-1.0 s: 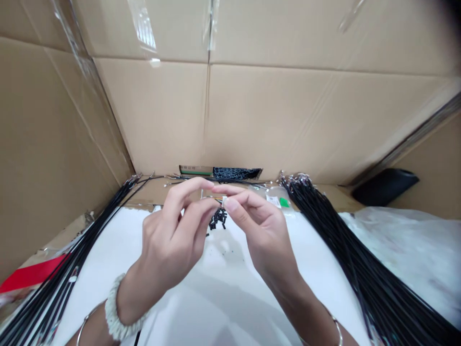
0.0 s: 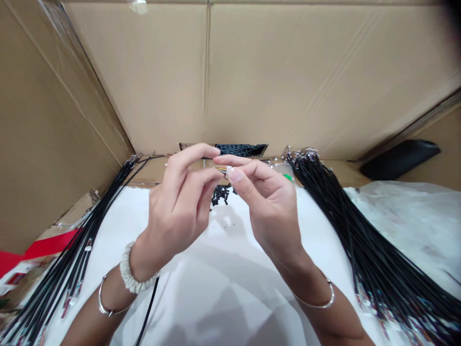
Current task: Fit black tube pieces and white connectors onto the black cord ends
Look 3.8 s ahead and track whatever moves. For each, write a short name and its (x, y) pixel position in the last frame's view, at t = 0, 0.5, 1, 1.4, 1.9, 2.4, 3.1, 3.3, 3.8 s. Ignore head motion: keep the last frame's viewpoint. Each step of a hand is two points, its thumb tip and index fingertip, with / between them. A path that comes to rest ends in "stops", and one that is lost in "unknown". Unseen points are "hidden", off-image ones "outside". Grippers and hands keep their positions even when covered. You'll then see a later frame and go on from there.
black cord with colored wire ends: (153, 298) (159, 287) (163, 284) (167, 279) (171, 276) (172, 276) (175, 272) (177, 272) (181, 271)
left hand: (212, 175)/(221, 177) (217, 177)/(225, 178) (214, 177)/(222, 180) (214, 173)/(224, 177) (217, 177)/(226, 180) (218, 178)/(226, 180) (213, 178)/(222, 178) (214, 179)/(223, 179) (212, 175)/(215, 169)
right hand: (228, 168)/(225, 183) (230, 169)/(227, 182) (230, 168)/(226, 185) (228, 168)/(224, 182) (228, 170)/(223, 184) (228, 171)/(229, 190) (224, 178)/(217, 164) (223, 178)/(220, 167) (228, 178)/(224, 168)

